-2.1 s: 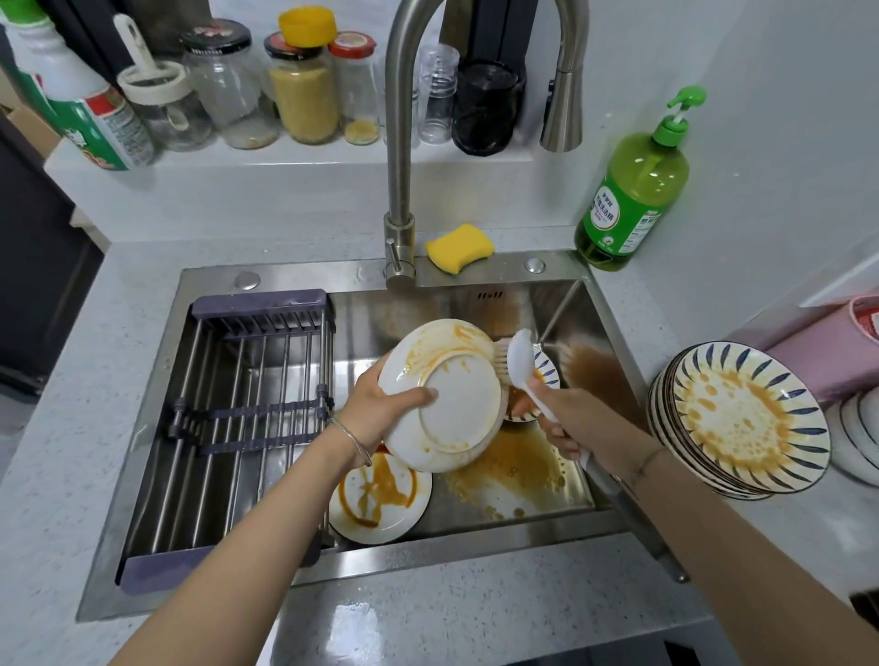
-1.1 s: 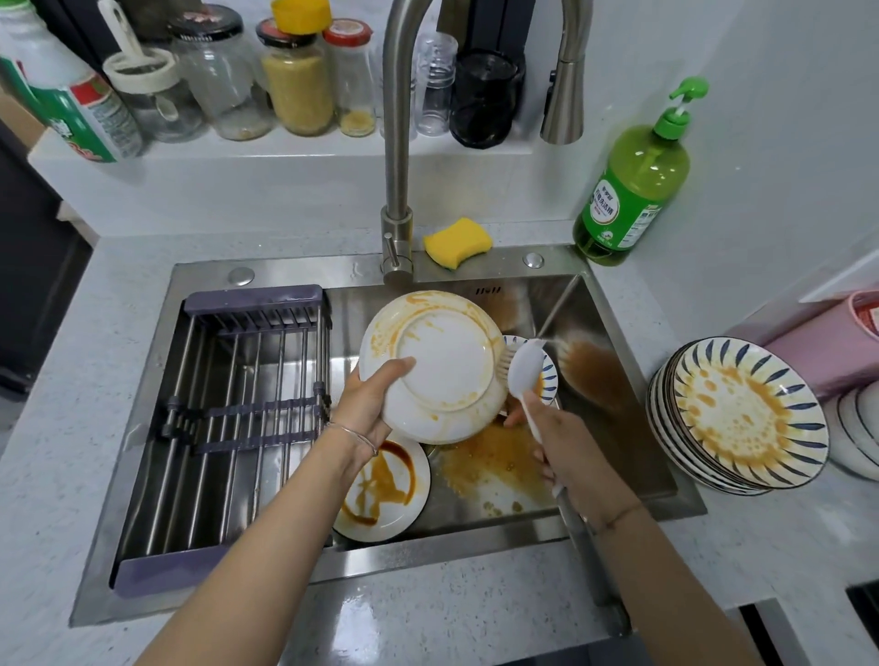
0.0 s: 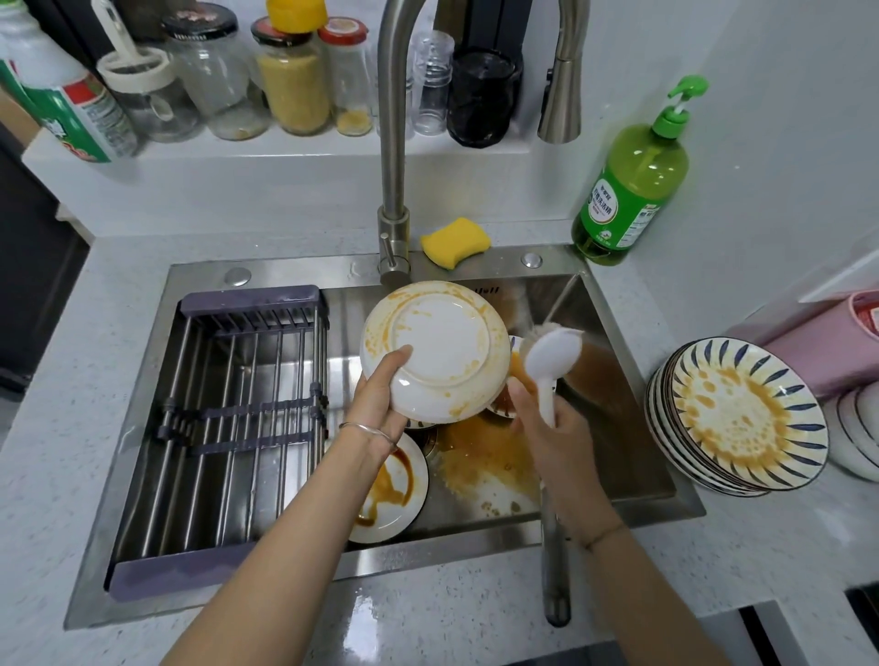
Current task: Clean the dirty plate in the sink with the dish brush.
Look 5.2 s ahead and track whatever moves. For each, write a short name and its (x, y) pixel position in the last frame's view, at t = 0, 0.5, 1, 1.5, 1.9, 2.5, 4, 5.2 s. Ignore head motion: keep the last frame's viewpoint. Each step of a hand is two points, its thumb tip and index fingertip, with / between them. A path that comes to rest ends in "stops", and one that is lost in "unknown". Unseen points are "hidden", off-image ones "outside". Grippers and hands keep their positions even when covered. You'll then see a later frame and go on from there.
white long-handled dish brush: (551, 360) (564, 321) (527, 350) (451, 395) (461, 396) (523, 361) (457, 344) (467, 385)
blue-striped plate with sauce smears: (435, 352) (454, 366) (429, 346) (436, 343) (431, 340) (433, 360) (453, 398) (466, 411)
left hand: (418, 347)/(410, 344) (426, 350)/(428, 342) (398, 337)/(405, 341) (409, 334)/(416, 350) (406, 332)/(419, 342) (408, 354)/(417, 361) (403, 364)/(428, 376) (415, 371)/(442, 388)
right hand: (514, 382)/(511, 412) (504, 366)/(514, 361) (534, 367)/(519, 409) (466, 411)/(463, 452) (474, 413)/(469, 452) (529, 381)/(518, 422) (470, 352)/(488, 390) (483, 397)/(503, 435)

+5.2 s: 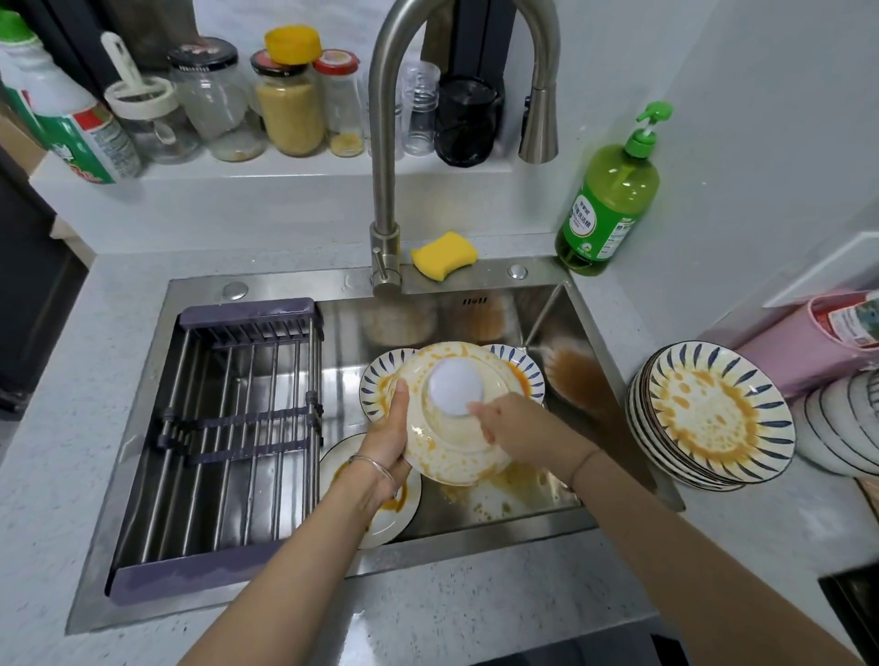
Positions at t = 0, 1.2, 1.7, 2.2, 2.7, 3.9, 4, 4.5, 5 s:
white long-handled dish brush: (456, 389) (824, 332) (803, 372) (787, 376) (809, 348) (619, 145) (621, 145) (620, 149) (610, 152)
blue-striped plate with sauce smears: (456, 415) (646, 384) (681, 404) (678, 416) (686, 418) hidden hidden hidden hidden
left hand: (407, 376)/(433, 394) (617, 302)/(638, 319) (673, 298)/(695, 328) (672, 326)/(702, 342) (707, 322)/(682, 316) (634, 154)/(605, 155) (634, 155)/(608, 156) (632, 161)/(609, 158) (623, 163)/(597, 162)
right hand: (471, 400)/(491, 435) (772, 358)/(779, 361) (782, 395)/(789, 372) (762, 406)/(780, 384) (764, 380)/(787, 394) (652, 96)/(636, 107) (648, 105)/(633, 110) stops

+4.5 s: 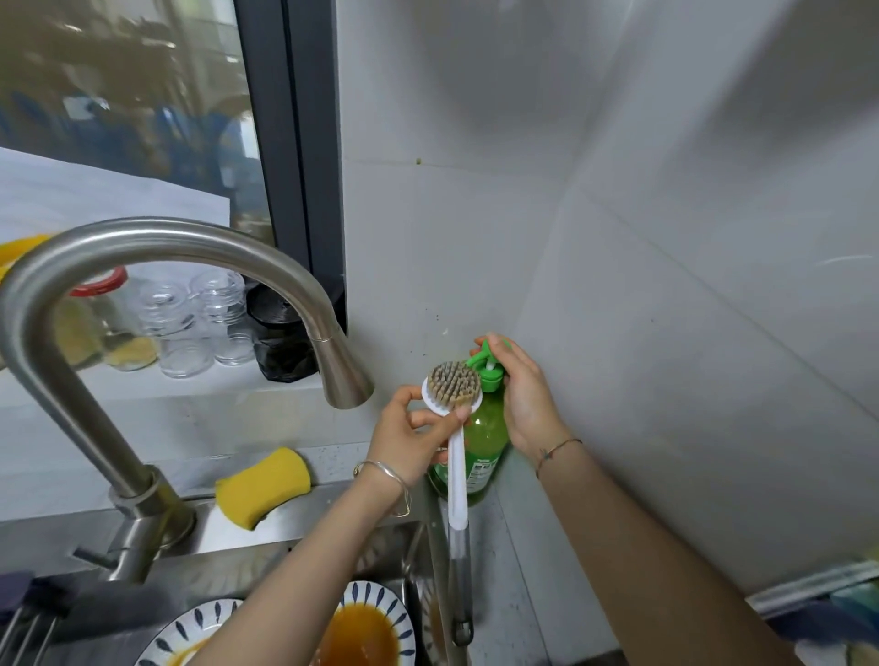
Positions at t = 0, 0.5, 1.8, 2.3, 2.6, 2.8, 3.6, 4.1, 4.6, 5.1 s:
white long-handled dish brush: (453, 390) (436, 398) (329, 491) (349, 593) (350, 613) (363, 617) (309, 632) outside outside outside
small blue-striped plate with orange sauce: (358, 633) (358, 633) (358, 633) (358, 633) (357, 652) (360, 646) outside outside outside outside
left hand: (466, 409)/(442, 399) (450, 417)/(425, 406) (339, 512)/(322, 505) outside outside outside (190, 654)/outside outside outside outside
right hand: (485, 338)/(472, 344) (480, 337)/(469, 346) (356, 560)/(311, 609) (362, 649)/outside outside outside outside outside outside outside

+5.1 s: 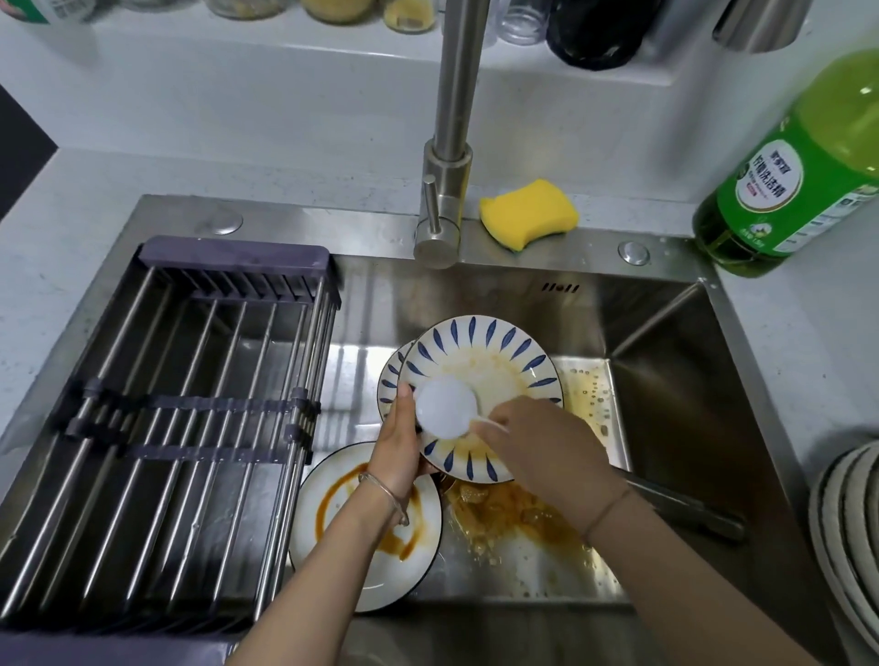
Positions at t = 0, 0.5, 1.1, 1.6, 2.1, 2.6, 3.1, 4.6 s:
white long-handled dish brush: (448, 409) (463, 370) (452, 366) (459, 364) (441, 435) (463, 432) (516, 445) (531, 392)
small blue-striped plate with orange sauce: (481, 395) (485, 405) (496, 411) (496, 410) (479, 397) (491, 380) (481, 392) (501, 437)
left hand: (400, 376)/(425, 376) (405, 378)/(434, 377) (406, 383)/(439, 383) (405, 383)/(442, 387) (391, 375)/(434, 393) (402, 354)/(416, 358) (387, 366)/(415, 358) (409, 395)/(450, 401)
right hand: (474, 408)/(496, 445) (489, 381)/(502, 411) (475, 381)/(483, 423) (474, 381)/(475, 427) (463, 441)/(483, 489) (487, 444)/(510, 495) (547, 456)/(568, 494) (557, 404)/(569, 428)

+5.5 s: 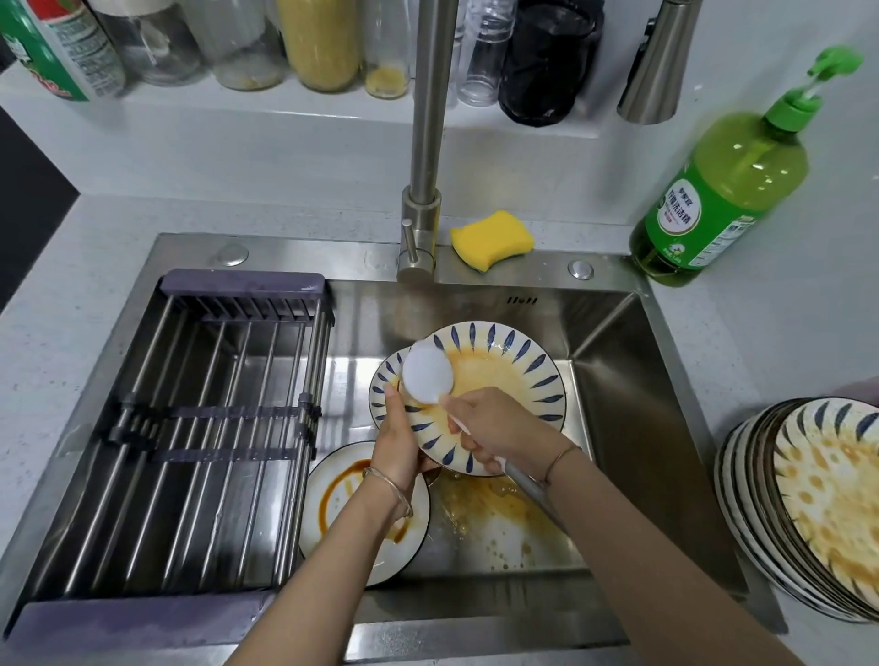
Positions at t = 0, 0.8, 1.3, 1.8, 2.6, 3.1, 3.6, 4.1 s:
white long-handled dish brush: (429, 375) (494, 429) (491, 439) (503, 400) (585, 363) (593, 373) (512, 380) (455, 402)
small blue-striped plate with orange sauce: (483, 395) (436, 411) (447, 415) (447, 425) (482, 403) (483, 394) (471, 449) (468, 441)
left hand: (390, 382)/(435, 393) (363, 370)/(388, 379) (371, 378)/(402, 386) (367, 383)/(395, 391) (450, 372)/(418, 331) (475, 457)/(517, 407) (476, 447)/(465, 403) (475, 441)/(462, 395)
right hand: (442, 396)/(453, 432) (513, 437)/(539, 471) (509, 444)/(539, 475) (521, 409)/(548, 446) (530, 382)/(536, 419) (532, 385)/(522, 421) (529, 399)/(520, 430) (478, 411)/(492, 453)

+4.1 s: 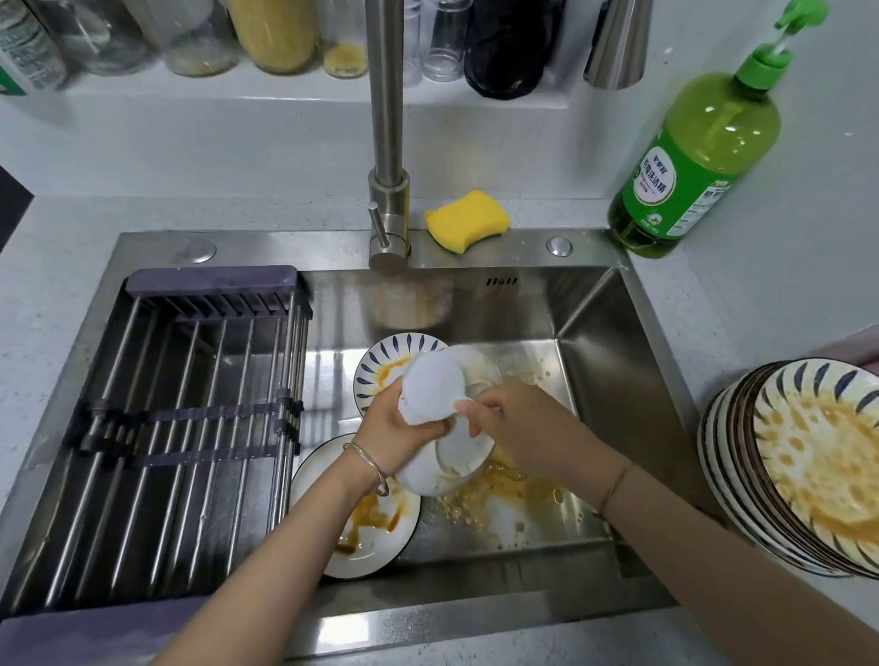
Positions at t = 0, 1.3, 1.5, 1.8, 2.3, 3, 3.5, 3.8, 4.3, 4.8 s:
white long-handled dish brush: (434, 387) (506, 355) (518, 359) (517, 348) (496, 390) (489, 401) (562, 346) (573, 330) (547, 330) (514, 365)
small blue-striped plate with orange sauce: (450, 426) (425, 404) (426, 401) (422, 389) (402, 369) (413, 364) (431, 368) (451, 363) (440, 375) (425, 359)
left hand: (456, 425)/(443, 381) (424, 410)/(415, 350) (423, 407)/(409, 355) (411, 391)/(397, 352) (378, 364)/(371, 341) (389, 361)/(393, 355) (405, 367)/(412, 360) (439, 375)/(443, 360) (408, 368)/(415, 358) (406, 359)/(408, 360)
right hand: (457, 395)/(474, 436) (512, 374)/(520, 420) (521, 380)/(523, 426) (522, 369)/(523, 416) (501, 411)/(505, 460) (496, 421)/(514, 472) (527, 382)/(528, 422) (499, 368)/(506, 364) (553, 347)/(536, 392) (525, 382)/(530, 431)

